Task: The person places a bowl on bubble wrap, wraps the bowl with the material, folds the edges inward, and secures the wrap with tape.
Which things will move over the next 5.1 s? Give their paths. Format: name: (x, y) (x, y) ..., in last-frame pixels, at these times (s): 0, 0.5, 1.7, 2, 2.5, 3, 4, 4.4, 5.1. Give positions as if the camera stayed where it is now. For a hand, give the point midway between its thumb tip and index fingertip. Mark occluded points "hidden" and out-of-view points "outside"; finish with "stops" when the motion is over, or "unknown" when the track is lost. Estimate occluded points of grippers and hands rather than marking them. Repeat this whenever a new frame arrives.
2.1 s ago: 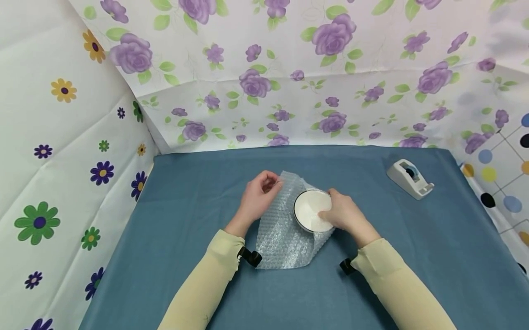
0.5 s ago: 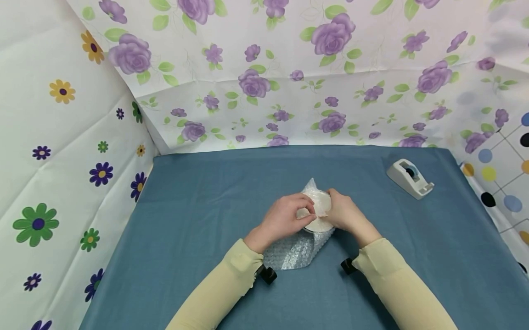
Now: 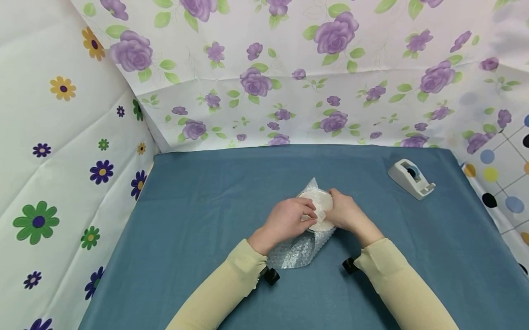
clear bubble wrap sheet: (304, 234) (307, 233) (304, 232) (303, 232) (304, 231) (307, 229) (308, 228) (314, 225) (318, 219)
left hand: (313, 219) (311, 221) (307, 217) (303, 217) (306, 217) (307, 216) (308, 216) (306, 214) (302, 216)
right hand: (320, 200) (320, 196) (320, 196) (320, 195) (320, 190) (290, 269) (279, 266) (299, 248) (317, 225)

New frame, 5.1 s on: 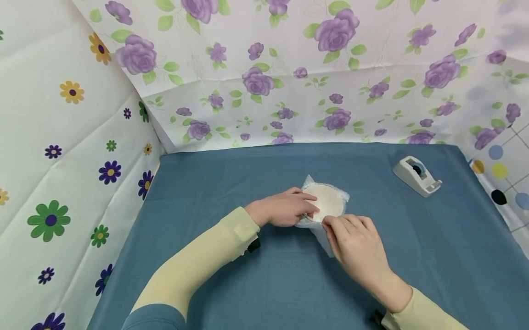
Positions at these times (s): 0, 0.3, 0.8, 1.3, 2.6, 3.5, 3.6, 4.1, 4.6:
clear bubble wrap sheet: (321, 217) (322, 215) (322, 212) (323, 211) (324, 210) stops
left hand: (305, 214) (305, 213) (299, 217) (301, 218) (314, 216) (314, 222) stops
right hand: (319, 223) (324, 207) (324, 195) (322, 196) (323, 205) (320, 206) (320, 204) (370, 191) (435, 193)

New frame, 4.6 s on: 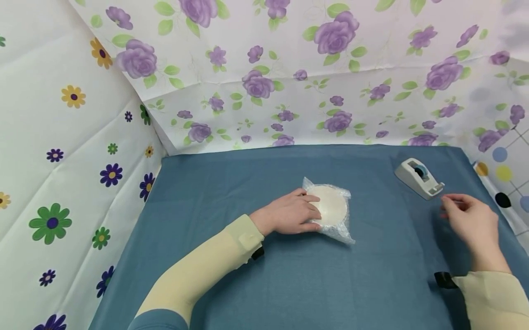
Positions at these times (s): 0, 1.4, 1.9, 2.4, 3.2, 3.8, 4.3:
strip of clear tape: hidden hidden (434, 179) (440, 181) (443, 186) (446, 190) (443, 195)

